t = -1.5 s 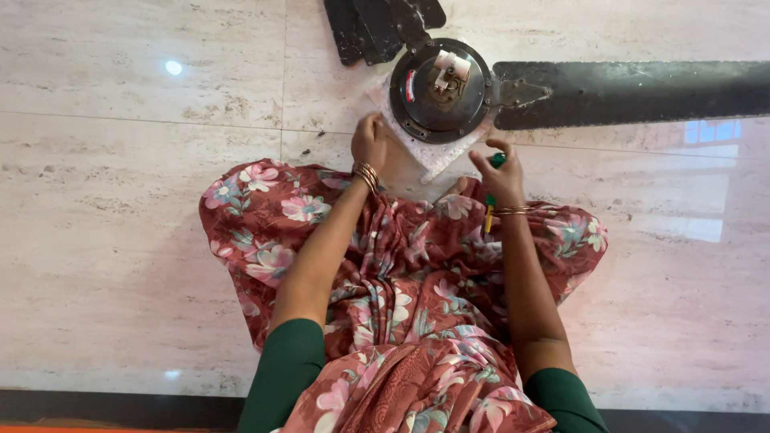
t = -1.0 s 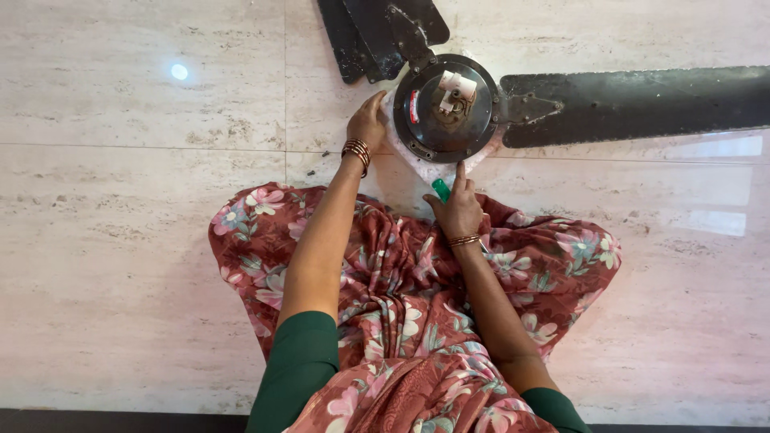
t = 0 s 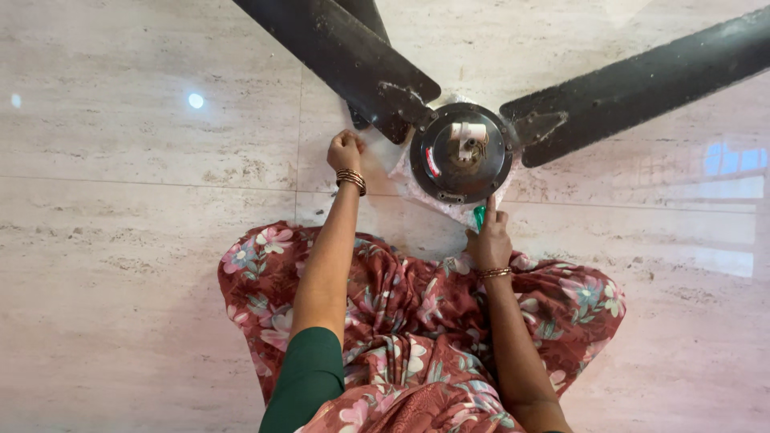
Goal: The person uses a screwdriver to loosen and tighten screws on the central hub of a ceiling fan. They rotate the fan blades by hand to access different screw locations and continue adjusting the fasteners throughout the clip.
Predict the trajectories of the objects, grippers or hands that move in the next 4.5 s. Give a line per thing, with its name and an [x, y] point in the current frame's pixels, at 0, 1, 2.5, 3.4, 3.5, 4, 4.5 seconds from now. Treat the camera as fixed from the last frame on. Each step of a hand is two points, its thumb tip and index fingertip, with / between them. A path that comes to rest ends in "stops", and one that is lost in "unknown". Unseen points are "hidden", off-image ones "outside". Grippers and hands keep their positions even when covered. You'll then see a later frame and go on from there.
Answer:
black ceiling fan with two attached blades: [461, 153] [459, 162] [464, 177] stops
detached black fan blade: [363, 24] [283, 109] [465, 235] [523, 331] [525, 334] [532, 344] [518, 346]
green-handled screwdriver: [480, 218] [481, 221] [719, 301] [576, 305] [577, 302] [582, 307] [553, 313]
left hand: [350, 120]/[353, 119] [232, 152]/[235, 158] [296, 221]/[295, 225] [424, 227]/[429, 230] [441, 243]/[444, 247] [453, 245]/[455, 244] [471, 259]/[461, 264]
right hand: [468, 231]/[495, 191] [464, 233]/[495, 188] [676, 272]/[679, 257] [552, 309]/[554, 302] [552, 308]/[554, 300] [558, 312]/[559, 307] [542, 314]/[561, 301]

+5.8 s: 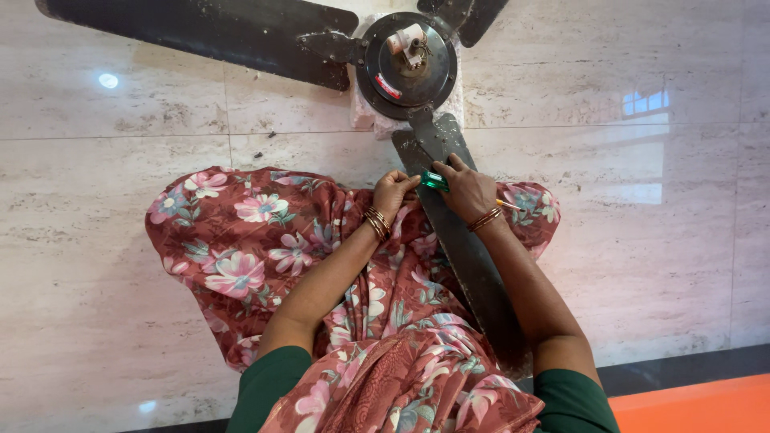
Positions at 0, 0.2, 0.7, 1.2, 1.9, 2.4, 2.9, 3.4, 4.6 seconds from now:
green-handled screwdriver: [437, 182] [434, 179] [439, 177] [436, 176] [433, 154] [432, 153] [433, 153] [438, 148] [427, 150]
small dark screw: [257, 155] [257, 155] [257, 155] [257, 155] [257, 155] [257, 155] [257, 155] [257, 155] [412, 113]
left hand: [420, 173]/[411, 179] [417, 170]/[408, 177] [423, 169]/[413, 175] [421, 170]/[412, 177] [429, 169]/[427, 173] [429, 172]/[429, 176] [428, 171]/[428, 176] [301, 144]/[299, 145] [412, 113]/[411, 105]
right hand: [438, 187]/[436, 163] [436, 186]/[432, 162] [440, 182]/[436, 160] [440, 182]/[436, 161] [430, 160]/[431, 137] [430, 160]/[433, 138] [429, 157]/[432, 136] [431, 154]/[436, 133] [427, 156]/[427, 137]

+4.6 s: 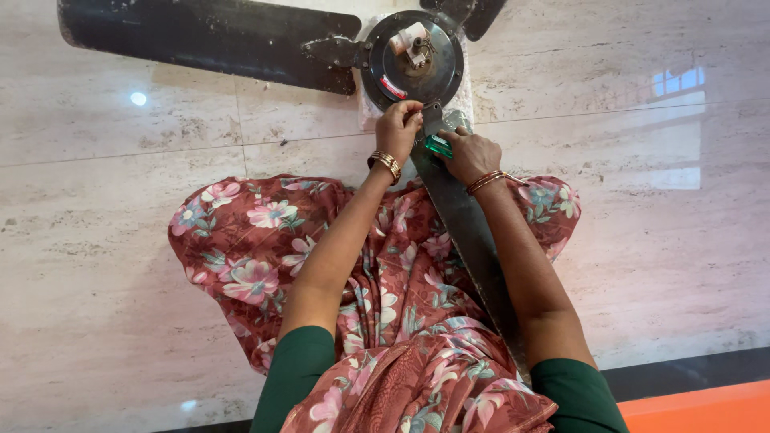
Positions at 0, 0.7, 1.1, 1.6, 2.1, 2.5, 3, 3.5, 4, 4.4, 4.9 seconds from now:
detached black fan blade: [476, 244] [467, 241] [467, 243] [466, 242] [462, 237] stops
left hand: [421, 110]/[420, 103] [432, 105]/[437, 103] [436, 109]/[438, 109] [435, 112]/[436, 111] [433, 104]/[433, 105] [433, 103]/[434, 101] [433, 101]/[432, 100] [430, 101]/[431, 101] [432, 104]/[433, 103] [435, 102]/[435, 102] [435, 97]/[434, 97]

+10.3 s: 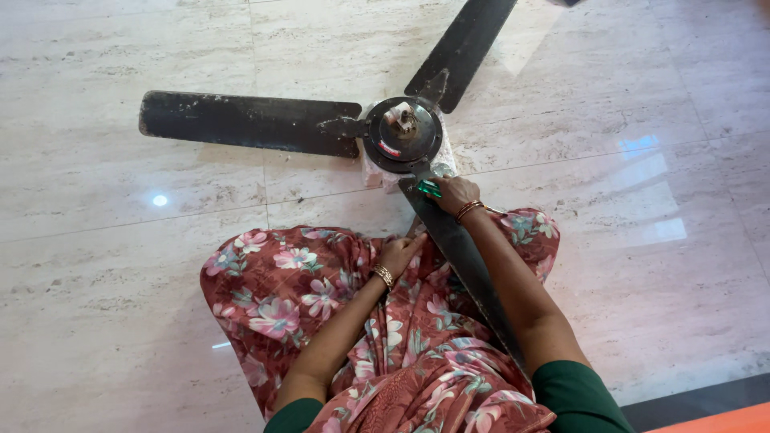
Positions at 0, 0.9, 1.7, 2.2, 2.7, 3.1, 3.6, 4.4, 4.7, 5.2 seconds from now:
detached black fan blade: [464, 260] [467, 266] [470, 268] [483, 275] [484, 276] stops
green-handled screwdriver: [431, 189] [431, 190] [439, 186] [488, 162] [461, 137] [453, 140] [447, 145] [437, 145] [439, 150] [444, 150]
left hand: [426, 235]/[418, 251] [440, 237]/[423, 226] [478, 262]/[465, 231] [485, 261]/[474, 229] [482, 257]/[473, 223] stops
right hand: [421, 193]/[424, 177] [421, 194]/[424, 176] [428, 193]/[432, 164] [474, 164]/[489, 140] [454, 135]/[469, 107] [451, 138]/[455, 118] [448, 145]/[449, 129] [443, 141]/[433, 124] [448, 147]/[438, 138] [458, 150]/[449, 143]

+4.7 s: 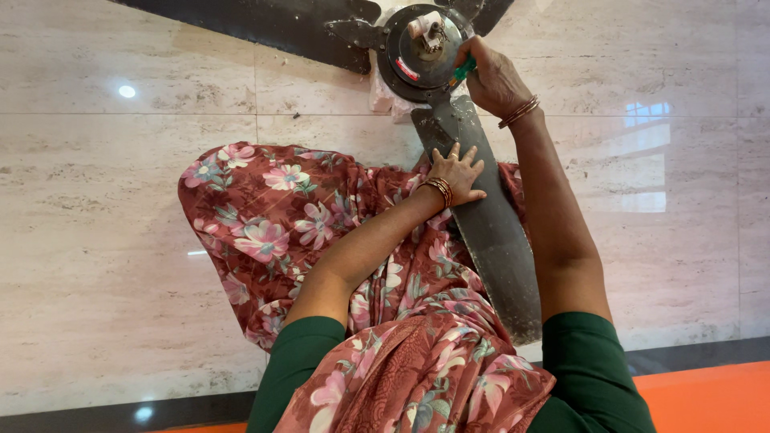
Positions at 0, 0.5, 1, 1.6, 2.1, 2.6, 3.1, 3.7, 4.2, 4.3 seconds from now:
green-handled screwdriver: [462, 72] [469, 73] [465, 84] [469, 83] [462, 79] [466, 62] [463, 62] [458, 65] [476, 63] [469, 66]
left hand: [484, 197]/[480, 162] [484, 198]/[480, 162] [484, 197]/[481, 161] [484, 197]/[481, 162] [484, 197]/[481, 162] [485, 196]/[481, 162] [327, 156]/[323, 146] stops
right hand: [473, 70]/[464, 56] [484, 75]/[477, 64] [485, 84]/[475, 81] [488, 82]/[483, 80] [467, 83]/[467, 67] [467, 54]/[473, 30] [466, 40]/[478, 22] [455, 52]/[462, 33] [481, 43]/[497, 30] [474, 57]/[478, 36]

